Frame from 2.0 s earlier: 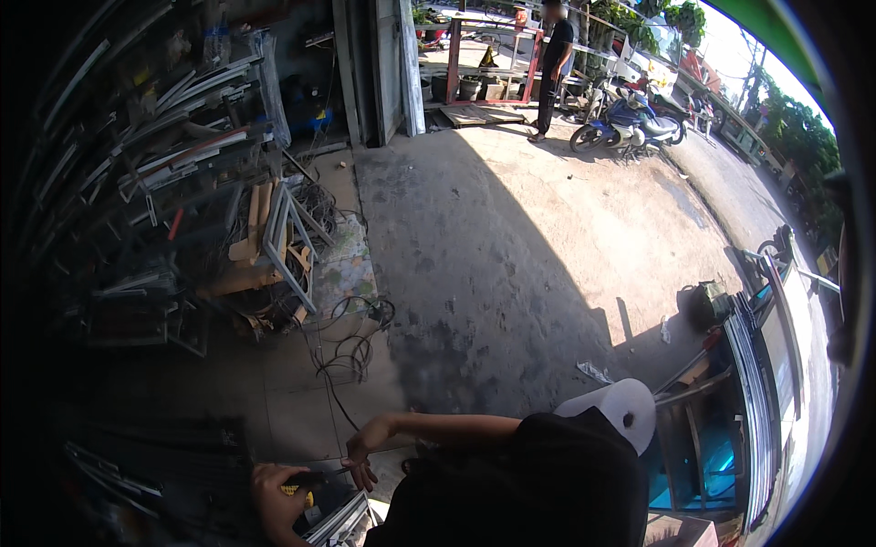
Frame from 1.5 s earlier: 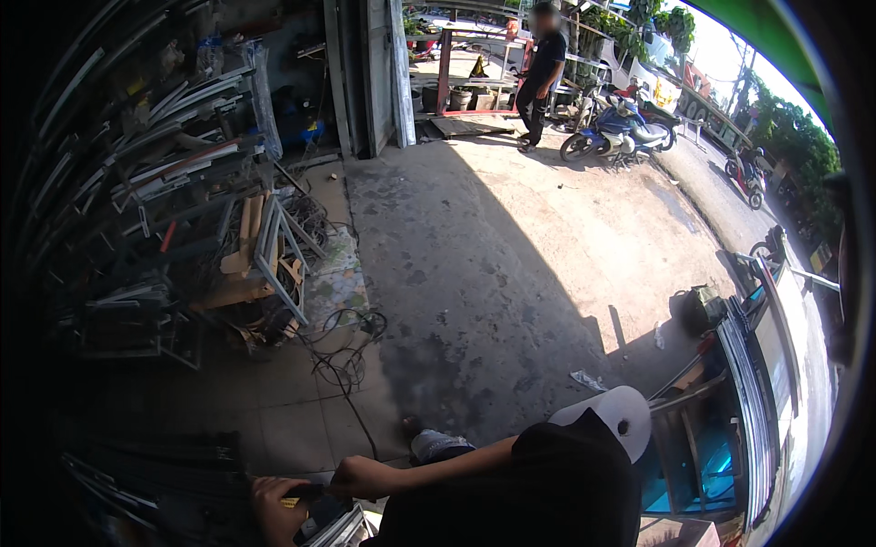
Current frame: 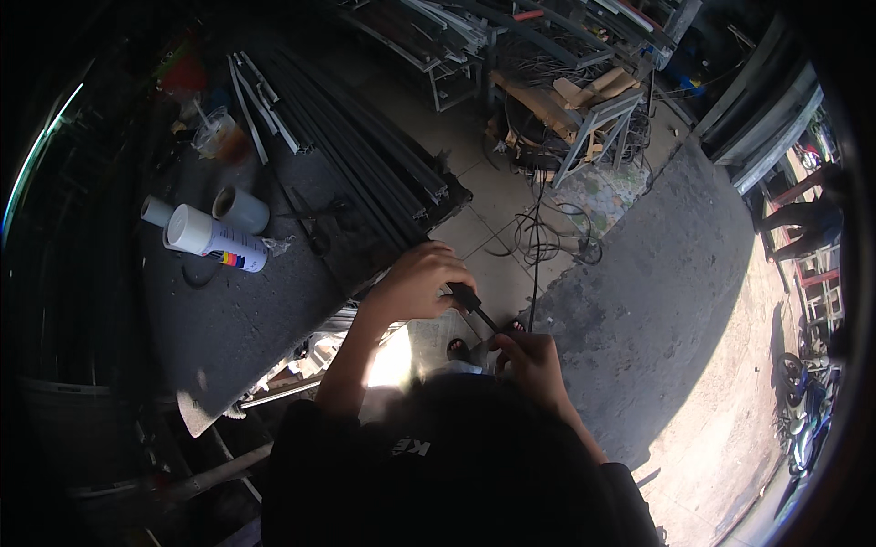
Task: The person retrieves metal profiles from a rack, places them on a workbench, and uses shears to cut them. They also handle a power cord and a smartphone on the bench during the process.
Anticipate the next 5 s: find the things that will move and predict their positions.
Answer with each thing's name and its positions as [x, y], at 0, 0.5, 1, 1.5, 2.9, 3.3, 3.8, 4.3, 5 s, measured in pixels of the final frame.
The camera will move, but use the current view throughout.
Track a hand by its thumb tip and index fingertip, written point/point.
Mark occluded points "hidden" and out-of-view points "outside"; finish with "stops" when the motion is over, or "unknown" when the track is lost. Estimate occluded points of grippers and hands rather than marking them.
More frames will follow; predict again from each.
long black rubber seal strip: [537, 267] [522, 267] [510, 253] [535, 252] [514, 234] [507, 238] [510, 233] [525, 226] [507, 229]
long dark metal profile: [364, 183] [371, 186] [378, 182] [374, 180] [372, 176] [383, 182] [385, 175] [377, 170] [380, 177]
left hand: [455, 303]/[469, 291] [467, 312]/[472, 296] [466, 313]/[477, 294] [468, 309]/[476, 294] [465, 304]/[477, 294] [396, 245]/[370, 216] [346, 249]/[328, 241] [454, 240]/[412, 218] [455, 245]/[431, 217]
right hand: [498, 340]/[490, 352] [525, 338]/[522, 356] [490, 311]/[487, 330] [532, 336]/[529, 341] [489, 310]/[483, 320] [485, 299]/[485, 312] [486, 291]/[500, 302] [478, 298]/[503, 303] [481, 295]/[496, 287]

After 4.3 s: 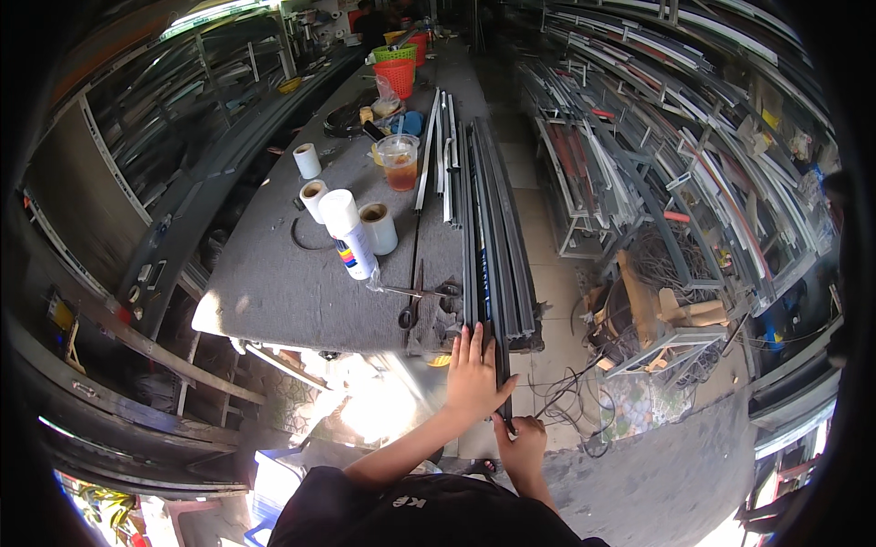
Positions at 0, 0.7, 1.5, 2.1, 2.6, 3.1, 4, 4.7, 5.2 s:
black-handled scissors: [416, 294] [416, 294] [418, 293] [426, 289] [436, 286] [547, 353] [529, 405] stops
long black rubber seal strip: [564, 392] [562, 387] [554, 417] stops
left hand: [510, 369]/[494, 334] [508, 373]/[507, 342] [510, 373]/[500, 340] [498, 373]/[504, 339] [502, 371]/[497, 346] [504, 370]/[501, 344] [507, 372]/[505, 342] [488, 350]/[497, 336] [505, 438]/[510, 423]
right hand: [494, 419]/[508, 435] [499, 419]/[513, 420] [411, 321]/[447, 284] [421, 321]/[443, 304] [432, 297]/[443, 300] [535, 396]/[529, 376] [547, 408]/[547, 410] [557, 406]/[554, 410] [550, 403]/[553, 410]

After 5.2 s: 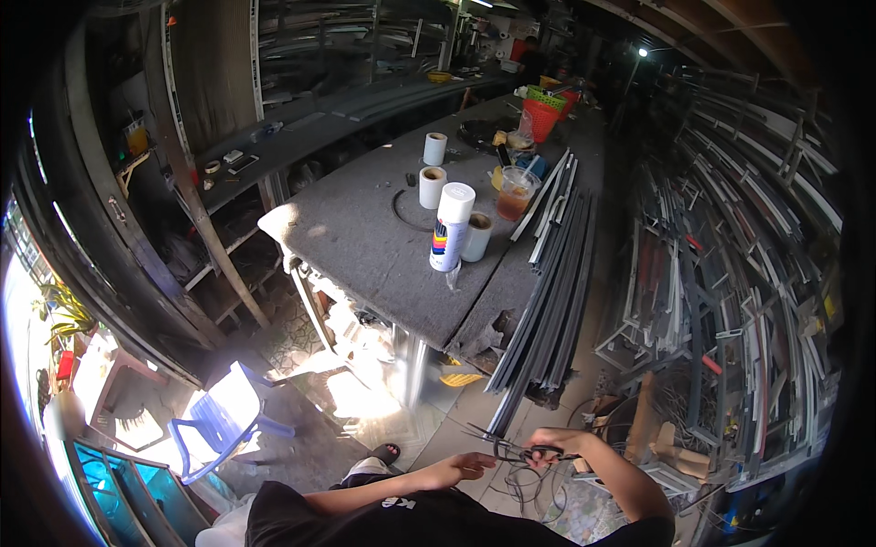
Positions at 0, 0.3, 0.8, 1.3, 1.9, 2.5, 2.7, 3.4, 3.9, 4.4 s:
black-handled scissors: [520, 449] [518, 450] [510, 448] [520, 448] [548, 463] [547, 477] [548, 479] [558, 479] [503, 517] outside
long black rubber seal strip: [521, 480] [522, 477] [523, 479] [516, 478] [517, 477] [514, 480] [516, 482] [521, 484] [526, 491] [553, 505]
left hand: [478, 469]/[488, 459] [501, 456]/[492, 459] [505, 454]/[499, 461] [498, 460]/[500, 461] [498, 484]/[495, 484] [494, 494]/[492, 495] [495, 498]/[492, 497] [497, 507]/[495, 507] outside/[498, 546] [421, 523]/[426, 518]
right hand: [535, 459]/[533, 467] [531, 460]/[529, 467] [517, 461]/[534, 466] [530, 468]/[528, 468] [538, 493]/[545, 485] [531, 505]/[536, 499] [530, 508]/[535, 503] [536, 498]/[543, 493] [502, 519]/[495, 518] outside

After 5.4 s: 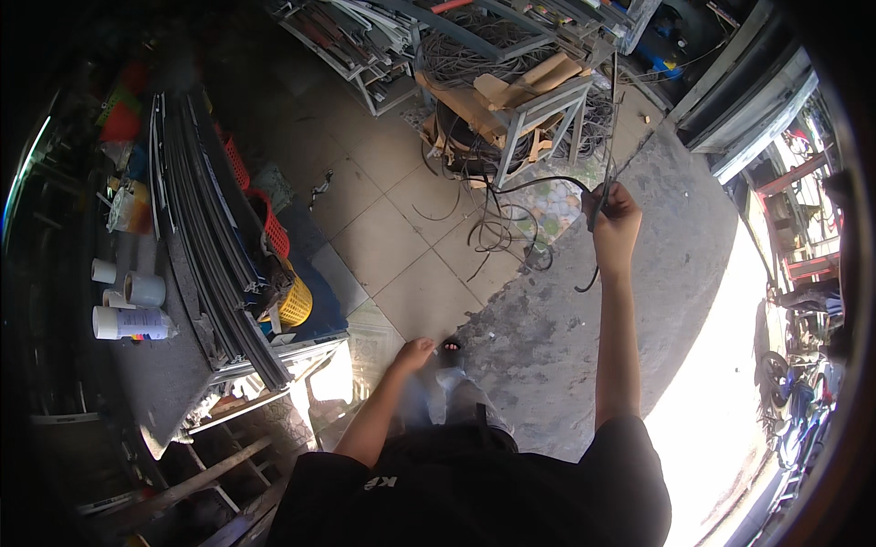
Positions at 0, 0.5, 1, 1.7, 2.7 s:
black-handled scissors: [605, 181] [609, 132] [607, 138] [605, 143] hidden
long black rubber seal strip: [520, 189] [521, 140] [519, 189] [563, 155] [575, 261]
left hand: [435, 345]/[433, 344] [481, 242]/[479, 239] [502, 199]/[500, 204] [543, 136]/[545, 146] [663, 300]/[650, 308]
right hand: [591, 208]/[588, 196] [596, 150]/[598, 152] [635, 159]/[643, 175] [593, 153]/[595, 153] [613, 233]/[610, 240]

